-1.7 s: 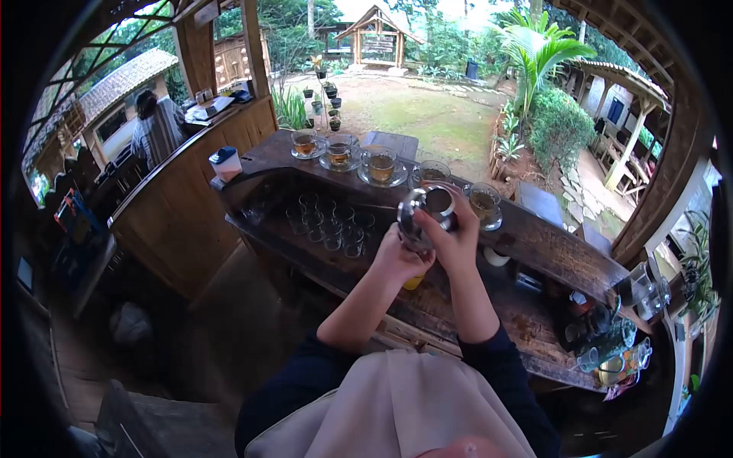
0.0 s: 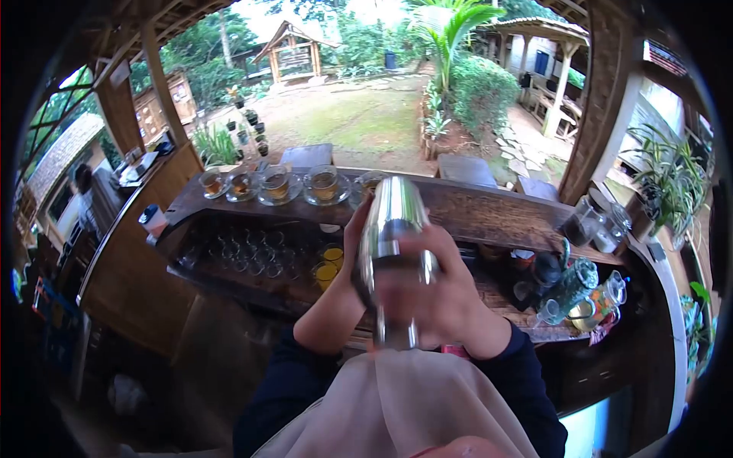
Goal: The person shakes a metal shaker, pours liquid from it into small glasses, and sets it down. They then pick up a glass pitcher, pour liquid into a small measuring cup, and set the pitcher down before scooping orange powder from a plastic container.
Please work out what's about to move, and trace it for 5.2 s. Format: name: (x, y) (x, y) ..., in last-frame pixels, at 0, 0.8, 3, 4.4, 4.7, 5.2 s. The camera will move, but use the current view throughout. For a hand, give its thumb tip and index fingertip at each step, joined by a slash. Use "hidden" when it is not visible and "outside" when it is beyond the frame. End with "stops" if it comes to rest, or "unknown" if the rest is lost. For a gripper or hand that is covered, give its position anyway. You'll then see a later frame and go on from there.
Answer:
stainless steel cocktail shaker: (394, 243) (610, 186) (670, 289) (636, 252) (564, 196) (442, 207)
small steel shaker cap: (397, 330) (642, 194) (621, 393) (603, 335) (570, 194) (452, 210)
left hand: (368, 203)/(406, 202) (576, 155)/(587, 164) (673, 209)/(684, 203) (634, 188)/(646, 191) (557, 180)/(577, 186) (430, 195)/(455, 191)
right hand: (386, 325)/(389, 289) (628, 222)/(653, 187) (661, 279)/(688, 254) (626, 253)/(654, 233) (562, 240)/(583, 211) (445, 247)/(445, 218)

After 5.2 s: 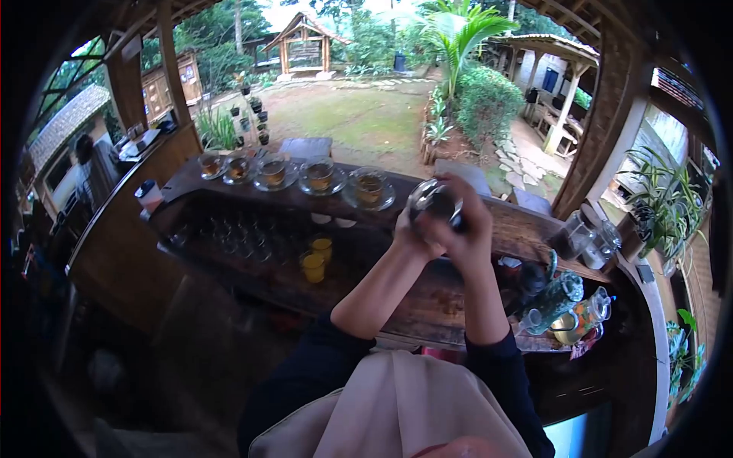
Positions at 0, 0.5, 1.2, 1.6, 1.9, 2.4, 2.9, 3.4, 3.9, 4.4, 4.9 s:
stainless steel cocktail shaker: (431, 203) (339, 212) (254, 225) (249, 215) (258, 213) (273, 216) (283, 205) (292, 209) (336, 216) (487, 239) (626, 270)
small steel shaker cap: (441, 207) (358, 219) (245, 311) (250, 254) (248, 277) (255, 303) (266, 282) (293, 277) (329, 289) (468, 331) (615, 338)
left hand: (421, 192)/(446, 190) (337, 201)/(362, 196) (246, 193)/(279, 190) (255, 197)/(275, 189) (261, 187)/(287, 186) (258, 180)/(294, 177) (281, 175)/(309, 176) (291, 187)/(314, 184) (326, 190)/(359, 193) (465, 172)/(490, 185) (617, 209)/(631, 210)
right hand: (430, 240)/(432, 211) (327, 258)/(336, 224) (226, 290)/(218, 271) (231, 257)/(224, 228) (238, 258)/(224, 240) (253, 267)/(244, 254) (261, 259)/(252, 244) (262, 261)/(251, 252) (314, 266)/(309, 249) (471, 288)/(494, 257) (612, 291)/(646, 286)

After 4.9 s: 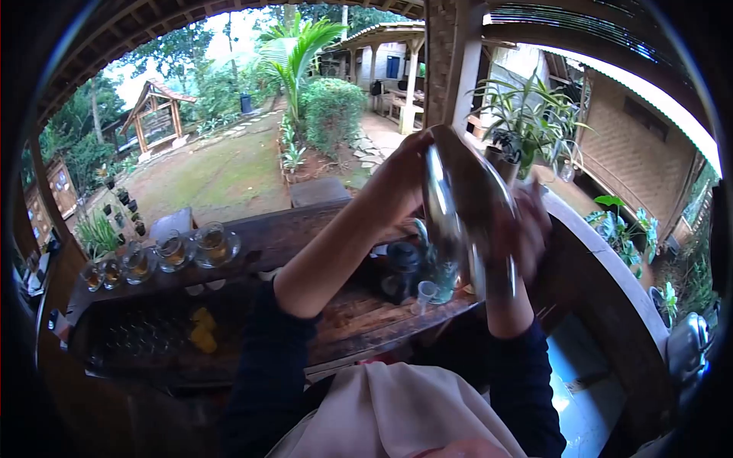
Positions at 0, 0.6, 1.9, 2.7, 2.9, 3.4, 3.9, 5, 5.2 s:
stainless steel cocktail shaker: (465, 200) (503, 169) (230, 371) (165, 370) (172, 367) (162, 367) (153, 349) (146, 329) (147, 328)
small steel shaker cap: (494, 275) (542, 170) (236, 338) (161, 342) (152, 317) (243, 344) (249, 346) stops
left hand: (428, 145)/(450, 138) (479, 149)/(486, 156) (245, 392)/(217, 363) (174, 402)/(183, 365) (168, 397)/(178, 361) (166, 387)/(153, 363) (154, 371)/(143, 345) (145, 347)/(139, 322) (145, 346)/(141, 318)
right hand: (453, 231)/(492, 203) (532, 175)/(539, 150) (221, 336)/(235, 340) (155, 346)/(157, 341) (145, 321)/(146, 320) (239, 336)/(238, 342) (242, 343)/(244, 345) stops

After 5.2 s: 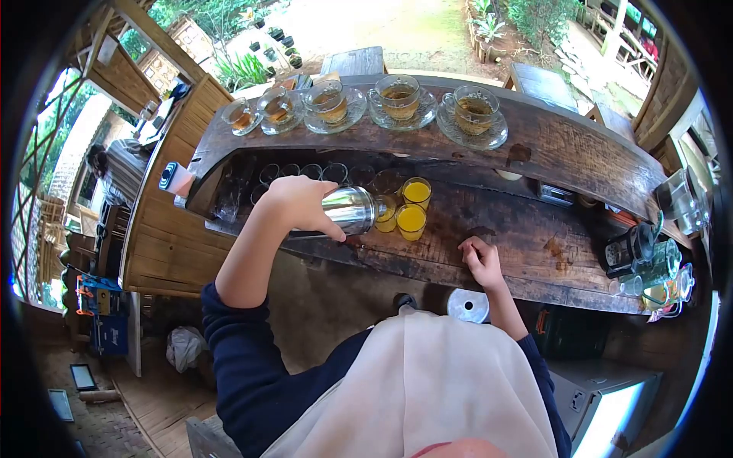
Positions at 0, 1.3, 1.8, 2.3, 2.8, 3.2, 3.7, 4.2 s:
stainless steel cocktail shaker: (345, 211) (348, 206) (333, 213) (381, 270) (459, 281) (532, 298) (606, 287) (601, 244)
small steel shaker cap: (474, 253) (471, 256) (473, 253) (447, 242) (512, 271) (589, 300) (641, 293) (621, 231)
left hand: (341, 242)/(332, 190) (342, 232)/(333, 179) (331, 240)/(319, 193) (368, 309)/(375, 249) (436, 316)/(455, 261) (500, 326)/(520, 276) (575, 308)/(590, 257) (596, 273)/(591, 234)
right hand: (466, 246)/(463, 250) (466, 246)/(463, 250) (467, 245)/(466, 248) (449, 233)/(456, 241) (500, 262)/(510, 267) (559, 289)/(564, 295) (622, 286)/(625, 282) (621, 297)/(632, 290)

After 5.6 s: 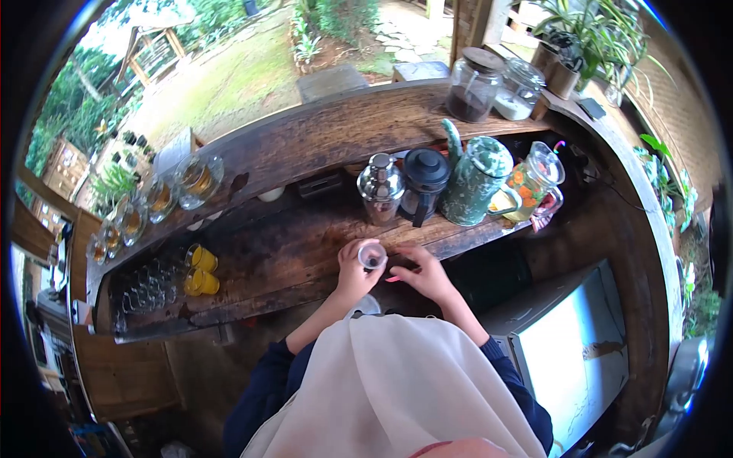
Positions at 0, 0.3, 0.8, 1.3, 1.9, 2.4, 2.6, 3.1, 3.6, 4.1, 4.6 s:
glass pitcher with orange fruit print: (531, 181) (531, 181) (532, 181) (532, 181) (532, 180) (530, 181) (529, 182) (527, 182) (535, 200) (523, 234) (481, 243)
right hand: (396, 270)/(399, 251) (529, 233)/(530, 222) (544, 202)/(543, 193) (555, 194)/(549, 185) (562, 183)/(551, 177) (558, 185)/(549, 177) (558, 184)/(549, 173) (556, 182)/(545, 173) (564, 202)/(553, 190) (560, 244)/(549, 227) (519, 240)/(506, 224)

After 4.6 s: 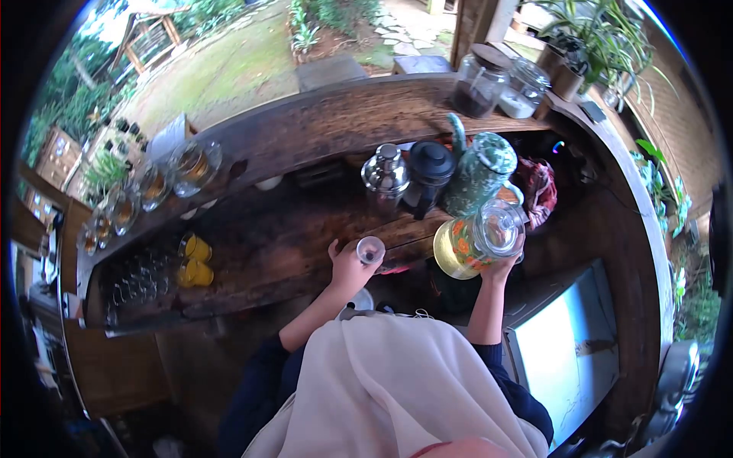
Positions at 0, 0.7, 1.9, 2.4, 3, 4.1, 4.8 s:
small clear measuring cup: (370, 251) (332, 261) (316, 265) stops
glass pitcher with orange fruit print: (482, 238) (393, 244) (350, 253) (338, 255) (328, 257) (319, 259) (322, 258)
left hand: (380, 257)/(373, 253) (335, 273)/(326, 265) (315, 281)/(307, 271) (316, 283)/(308, 271) (314, 279)/(303, 278) (316, 284)/(308, 270) (316, 284)/(308, 269)
right hand: (519, 236)/(507, 220) (425, 220)/(409, 221) (359, 229)/(365, 223) (339, 230)/(351, 228) (326, 228)/(339, 228) (315, 233)/(332, 229) (319, 233)/(335, 230)

